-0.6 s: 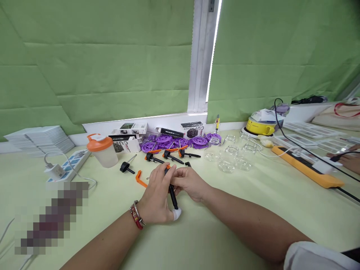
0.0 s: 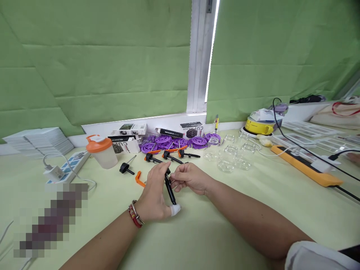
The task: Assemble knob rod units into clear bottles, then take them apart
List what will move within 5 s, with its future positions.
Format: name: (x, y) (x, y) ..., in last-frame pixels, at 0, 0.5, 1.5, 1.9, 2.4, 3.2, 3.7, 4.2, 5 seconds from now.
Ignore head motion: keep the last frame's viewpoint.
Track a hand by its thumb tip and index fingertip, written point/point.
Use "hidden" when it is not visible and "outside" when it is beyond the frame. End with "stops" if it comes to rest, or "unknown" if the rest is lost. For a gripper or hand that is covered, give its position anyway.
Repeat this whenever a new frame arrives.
black knob rod unit with orange lever and black nozzle: (169, 184) (172, 189) (168, 185) (167, 197) (165, 198) stops
left hand: (177, 204)/(172, 162) (178, 209)/(177, 166) (172, 201)/(173, 170) (166, 189)/(173, 182) (169, 184)/(174, 184) (168, 184)/(169, 186) (167, 188)/(166, 188) (167, 188)/(164, 189) (167, 185)/(164, 189)
right hand: (170, 175)/(176, 177) (168, 179)/(169, 170) (188, 165)/(184, 164) (179, 175)/(179, 176) (183, 174)/(182, 177) (171, 188)/(170, 186) (166, 196)/(168, 191) (165, 198)/(169, 191) (168, 200)/(170, 190)

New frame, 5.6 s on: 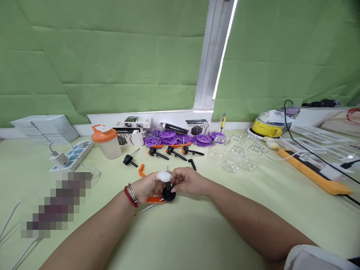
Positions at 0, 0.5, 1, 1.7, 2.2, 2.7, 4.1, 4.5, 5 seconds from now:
black knob rod unit with orange lever and black nozzle: (168, 193) (168, 192) (168, 193) (168, 193) (168, 193) (168, 194) (168, 160) (161, 166) (137, 152)
left hand: (172, 178)/(170, 183) (172, 178)/(169, 183) (172, 177)/(168, 184) (171, 177)/(169, 183) (170, 181)/(172, 183) (172, 181)/(177, 181) (174, 173)/(160, 151) (160, 159)/(159, 156) (126, 159)/(124, 150)
right hand: (171, 193)/(176, 185) (171, 194)/(175, 184) (171, 194)/(173, 184) (171, 194)/(172, 185) (171, 194)/(172, 186) (172, 191)/(171, 187) (177, 175)/(181, 181) (171, 171)/(171, 171) (149, 159)/(147, 161)

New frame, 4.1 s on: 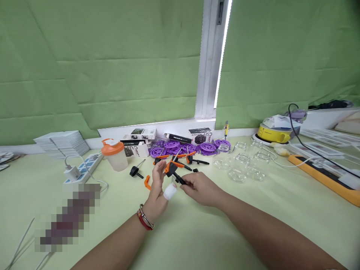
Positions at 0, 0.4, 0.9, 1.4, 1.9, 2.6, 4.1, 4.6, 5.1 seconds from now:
black knob rod unit with orange lever and black nozzle: (173, 171) (166, 177) (143, 163) (144, 164) stops
black knob with metal rod: (134, 171) (134, 171) (134, 172) (133, 173) (130, 173) (163, 176) (167, 178) (170, 184) (176, 193)
orange plastic lever: (147, 183) (147, 183) (147, 183) (147, 183) (141, 187) (195, 165) (196, 166) (189, 177) (183, 188)
left hand: (178, 184)/(165, 162) (165, 170)/(164, 167) (133, 171)/(131, 162) (133, 174)/(133, 167) (132, 172)/(131, 172) (169, 180)/(168, 171) (178, 182)/(172, 173) (182, 191)/(176, 176) (188, 202)/(183, 184)
right hand: (182, 187)/(186, 193) (176, 182)/(176, 182) (154, 170)/(153, 172) unknown

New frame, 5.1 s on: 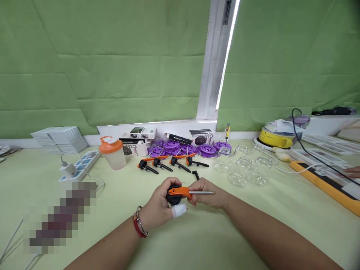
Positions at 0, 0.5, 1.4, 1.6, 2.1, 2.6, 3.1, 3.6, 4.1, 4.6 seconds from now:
black knob with metal rod: (174, 196) (175, 197) (155, 176) (155, 176) (171, 189) (176, 196) (174, 193) (178, 201) (172, 186) (164, 181)
orange plastic lever: (182, 192) (181, 192) (162, 170) (162, 170) (181, 185) (185, 192) (182, 186) (177, 182) (173, 179) (165, 172)
small metal pin: hidden hidden (171, 182) (171, 193) (179, 174) (177, 183) hidden hidden hidden hidden
left hand: (186, 206)/(181, 187) (172, 184)/(184, 188) (153, 168)/(158, 166) (153, 168)/(159, 167) (169, 177)/(177, 178) (176, 183)/(183, 189) (172, 179)/(179, 187) (185, 202)/(190, 188) (180, 186)/(177, 187) (172, 177)/(169, 178)
right hand: (190, 199)/(192, 206) (189, 199)/(186, 205) (172, 197)/(171, 198) (171, 210)/(170, 212) (183, 173)/(180, 173) (178, 179)/(178, 180) (175, 196)/(170, 189) (180, 200)/(170, 200) (192, 170)/(193, 169) (200, 175)/(200, 176)

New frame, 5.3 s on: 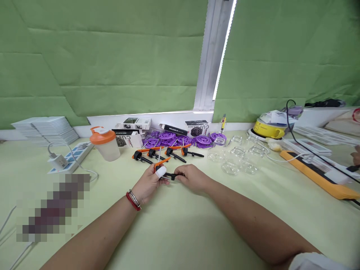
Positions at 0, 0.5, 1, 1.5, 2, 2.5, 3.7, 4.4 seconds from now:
black knob with metal rod: (160, 172) (159, 171) (159, 171) (159, 171) (158, 171) (159, 169) (164, 163) (166, 169)
orange plastic lever: (161, 162) (161, 161) (161, 161) (161, 161) (160, 161) (159, 161) (162, 173) (166, 162)
black plastic nozzle: (177, 175) (175, 175) (175, 175) (175, 175) (173, 176) (171, 178) (172, 189) (169, 190)
left hand: (168, 168)/(165, 167) (170, 177)/(163, 168) (170, 176)/(163, 169) (170, 177)/(162, 170) (169, 177)/(162, 169) (167, 174)/(156, 161) (177, 201)/(163, 154) (176, 200)/(168, 157)
right hand: (178, 177)/(176, 179) (178, 177)/(174, 180) (177, 176)/(174, 180) (178, 178)/(174, 181) (177, 178)/(174, 180) (173, 179)/(170, 178) (168, 180)/(165, 180) (168, 181)/(165, 183)

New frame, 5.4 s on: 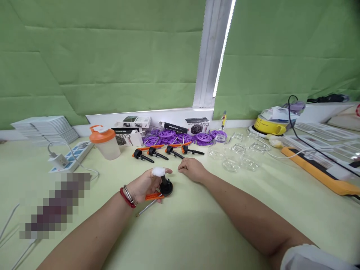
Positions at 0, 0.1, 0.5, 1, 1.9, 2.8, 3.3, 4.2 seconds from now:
left hand: (166, 171)/(173, 171) (167, 172)/(173, 172) (167, 171)/(174, 174) (169, 173)/(172, 179) (169, 176)/(172, 179) (170, 175)/(172, 180) (170, 174)/(174, 177) (169, 173)/(175, 176)
right hand: (180, 170)/(178, 172) (181, 171)/(180, 173) (174, 172)/(173, 172) (168, 182)/(169, 179) (166, 187)/(168, 181) (165, 190)/(169, 182) (166, 187)/(169, 182) (167, 187)/(171, 180)

